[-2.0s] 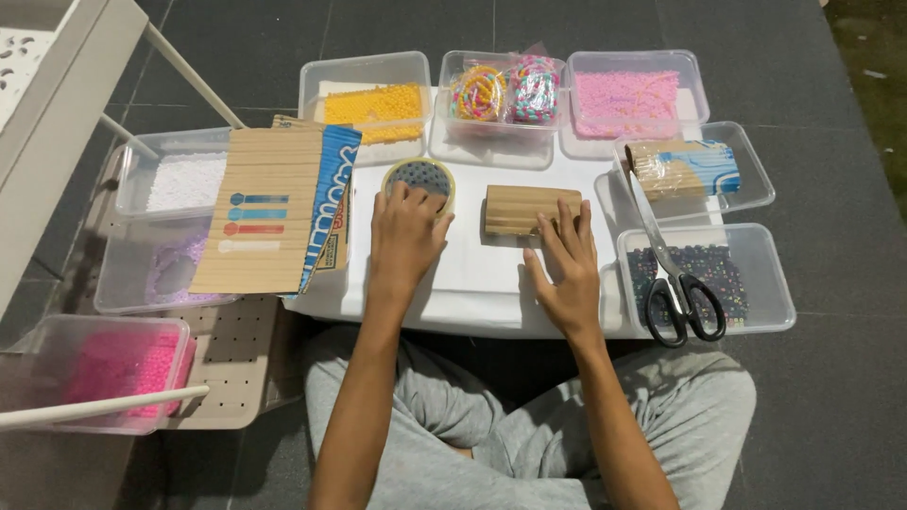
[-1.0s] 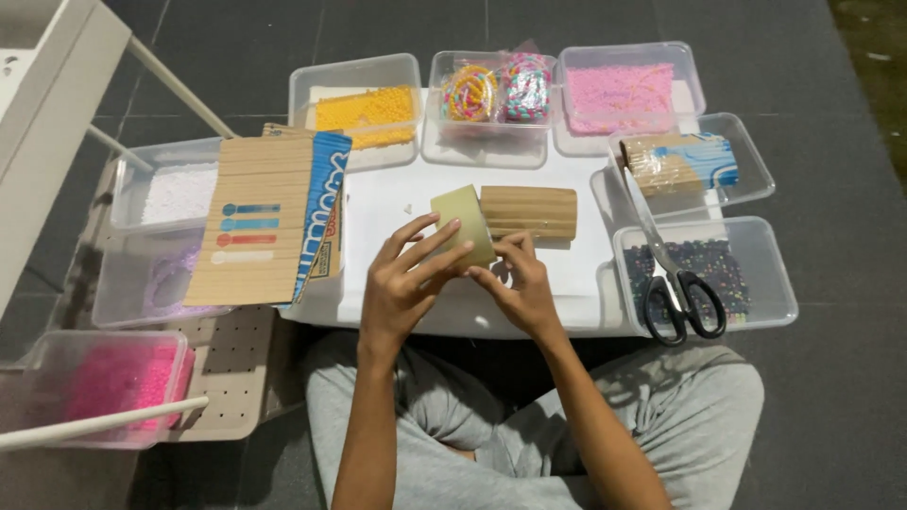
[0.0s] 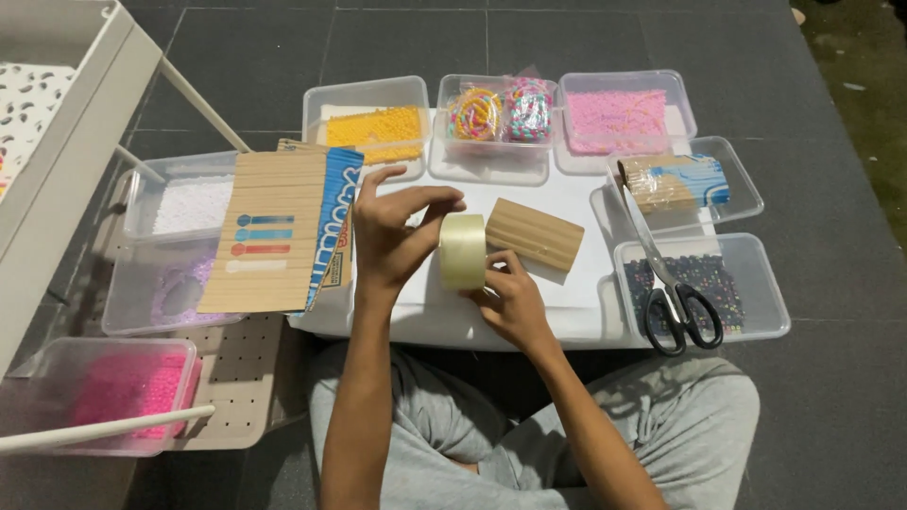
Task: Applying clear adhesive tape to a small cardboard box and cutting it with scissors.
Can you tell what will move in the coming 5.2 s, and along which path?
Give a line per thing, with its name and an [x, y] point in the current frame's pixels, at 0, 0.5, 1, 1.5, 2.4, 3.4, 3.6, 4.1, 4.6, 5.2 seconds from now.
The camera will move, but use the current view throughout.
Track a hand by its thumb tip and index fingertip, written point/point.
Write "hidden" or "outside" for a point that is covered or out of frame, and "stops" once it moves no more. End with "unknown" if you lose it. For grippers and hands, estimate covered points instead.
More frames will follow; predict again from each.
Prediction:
roll of clear adhesive tape: [462, 251] [470, 239] [463, 246] [464, 244] [467, 236] [464, 169] stops
black-handled scissors: [666, 278] [666, 278] [663, 279] [658, 275] [573, 245] [565, 242] [607, 240] [666, 264] stops
left hand: [461, 198]/[461, 202] [474, 248]/[471, 245] [456, 223]/[457, 205] [460, 207]/[462, 200] [471, 201]/[468, 202] [470, 247]/[416, 193] [408, 245]/[404, 198] [545, 250]/[536, 202] [518, 243]/[510, 223] [527, 254]/[509, 215]
right hand: [467, 292]/[471, 292] [475, 287]/[470, 270] [645, 308]/[666, 284] [647, 327]/[683, 282] [568, 291]/[592, 233] [565, 283]/[581, 217] [619, 283]/[625, 222] [664, 304]/[697, 261] [665, 312]/[699, 285] [522, 262]/[522, 255]

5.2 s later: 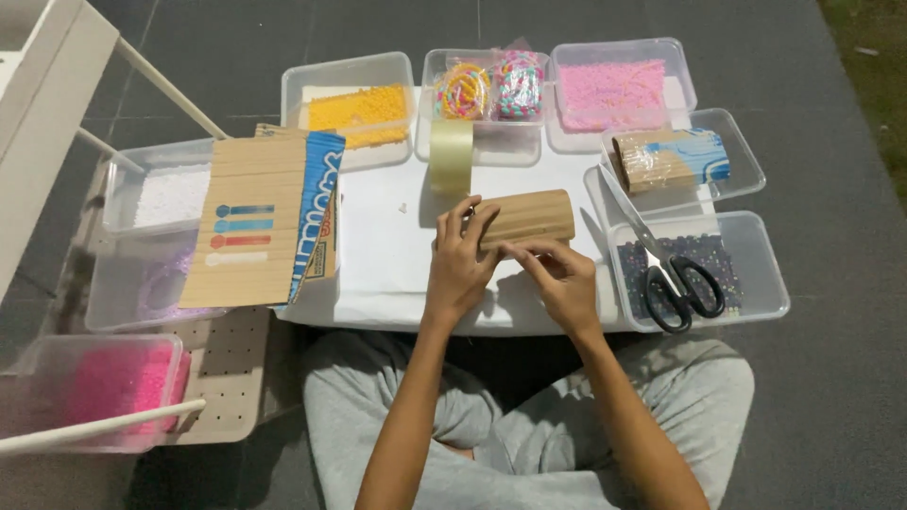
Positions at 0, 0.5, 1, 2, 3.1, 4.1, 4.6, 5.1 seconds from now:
small plain brown cardboard box: [524, 220] [529, 228] [543, 231] [520, 241] [514, 241] [514, 242] [512, 246] [521, 239]
left hand: [518, 247]/[499, 208] [526, 262]/[506, 217] [525, 307]/[525, 236] [505, 254]/[489, 232] [503, 267]/[500, 239] [511, 269]/[497, 221] [497, 250]/[497, 237] [506, 262]/[502, 234]
right hand: [513, 255]/[513, 248] [517, 270]/[521, 258] [522, 288]/[530, 280] [531, 230]/[524, 218] [522, 258]/[503, 239] [513, 252]/[496, 223] [500, 254]/[492, 234] [506, 254]/[499, 238]

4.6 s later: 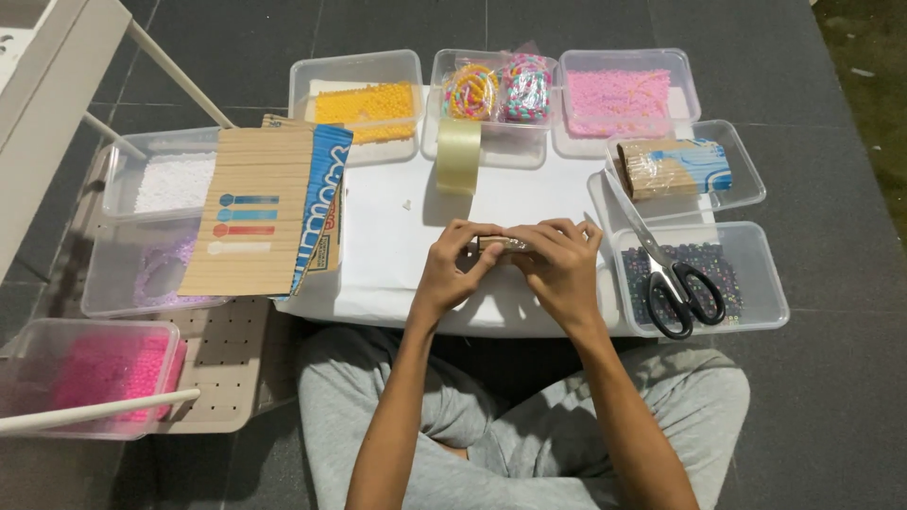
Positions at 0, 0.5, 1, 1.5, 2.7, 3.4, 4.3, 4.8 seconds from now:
roll of clear adhesive tape: [458, 156] [458, 156] [458, 156] [457, 160] [501, 193] [465, 219] [459, 231] [462, 235]
small plain brown cardboard box: [522, 246] [532, 240] [535, 233] [549, 239] stops
left hand: [503, 250]/[503, 237] [512, 262]/[509, 234] [441, 196]/[420, 174] [446, 194]/[441, 175] [453, 206]/[468, 185] [466, 205]/[457, 211] [453, 179]/[459, 184] [470, 237]/[459, 177]
right hand: [505, 254]/[499, 234] [511, 254]/[506, 238] [529, 260]/[508, 241] [534, 247]/[522, 241] [505, 228]/[506, 212] [463, 259]/[463, 257] [471, 276]/[463, 270] [482, 279]/[467, 267]

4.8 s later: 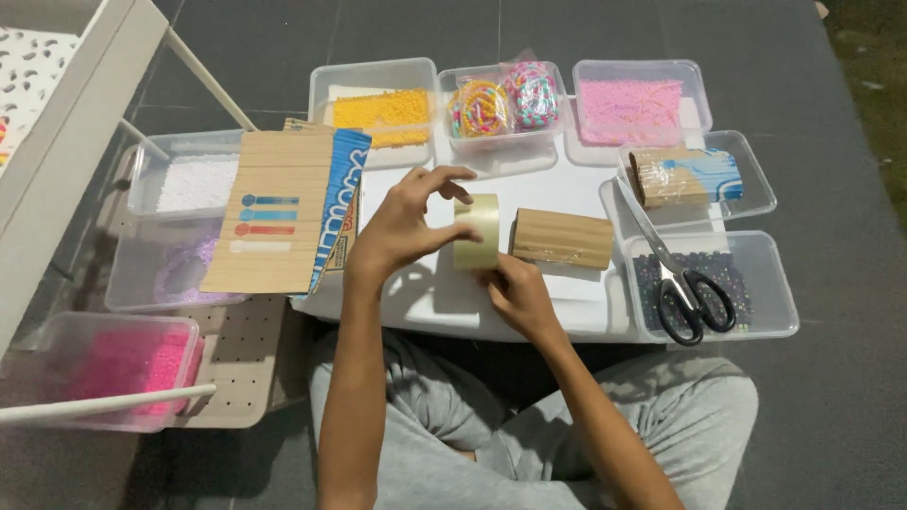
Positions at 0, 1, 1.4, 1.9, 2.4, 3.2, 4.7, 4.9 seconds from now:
black-handled scissors: [672, 268] [672, 268] [672, 268] [672, 268] [672, 268] [670, 271] [573, 233] [567, 229]
left hand: [483, 235]/[474, 176] [472, 204]/[477, 201] [474, 188]/[472, 198] [477, 186]/[479, 191] [479, 204]/[478, 198] [481, 199]/[479, 190] [487, 203]/[481, 199] [490, 198]/[484, 193]
right hand: [493, 278]/[478, 265] [482, 275]/[481, 283] [481, 273]/[480, 282] [485, 273]/[480, 276] [478, 268]/[477, 250] [666, 320]/[696, 280] [596, 310]/[578, 222] [573, 295]/[577, 220]

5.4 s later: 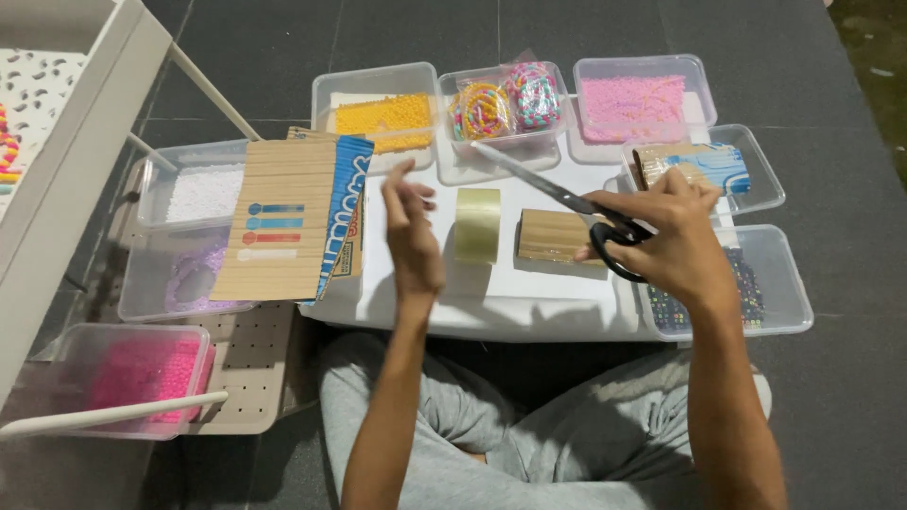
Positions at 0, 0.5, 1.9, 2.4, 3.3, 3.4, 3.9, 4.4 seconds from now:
black-handled scissors: [590, 210] [672, 262] [675, 272] stops
left hand: [407, 182]/[413, 160] [412, 201]/[413, 163] [547, 233]/[535, 248] [553, 269]/[540, 240] [528, 215]/[527, 209] [531, 221]/[530, 212] stops
right hand: [592, 243]/[592, 197] [671, 309]/[699, 265] [541, 242]/[543, 214] [544, 249]/[547, 244] [559, 219]/[555, 218] [559, 217]/[554, 214] [549, 253]/[540, 239] [538, 249]/[539, 232]

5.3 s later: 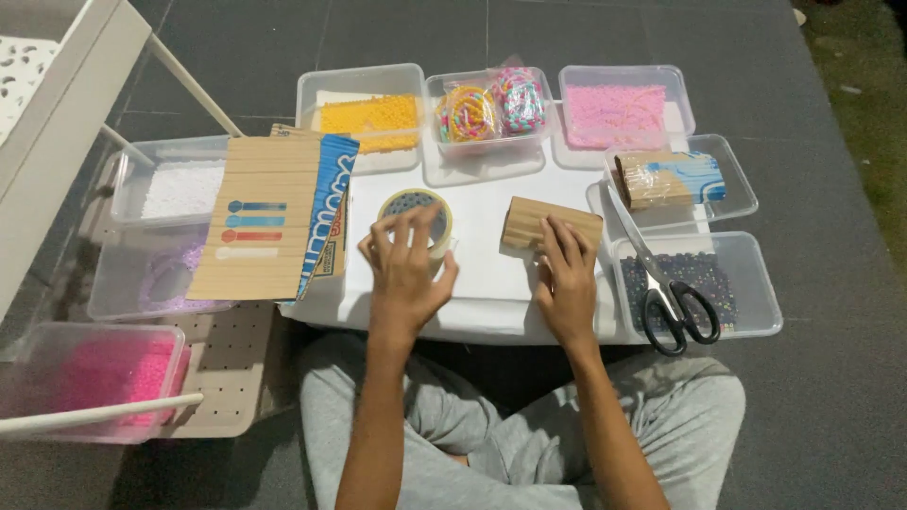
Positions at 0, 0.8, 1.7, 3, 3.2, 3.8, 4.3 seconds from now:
roll of clear adhesive tape: [415, 224] [466, 231] [471, 238] [467, 237] [458, 244] [460, 230] [456, 237]
left hand: [445, 257]/[443, 207] [458, 220]/[432, 186] [465, 210]/[466, 201] [469, 175]/[467, 185] [456, 167]/[459, 170] [470, 185]/[466, 178] [470, 190]/[467, 184]
right hand: [546, 264]/[539, 222] [476, 272]/[478, 267] [470, 279]/[474, 273] [477, 276]/[476, 269] [474, 278]/[473, 272] [480, 283]/[478, 256] [652, 343]/[672, 318]

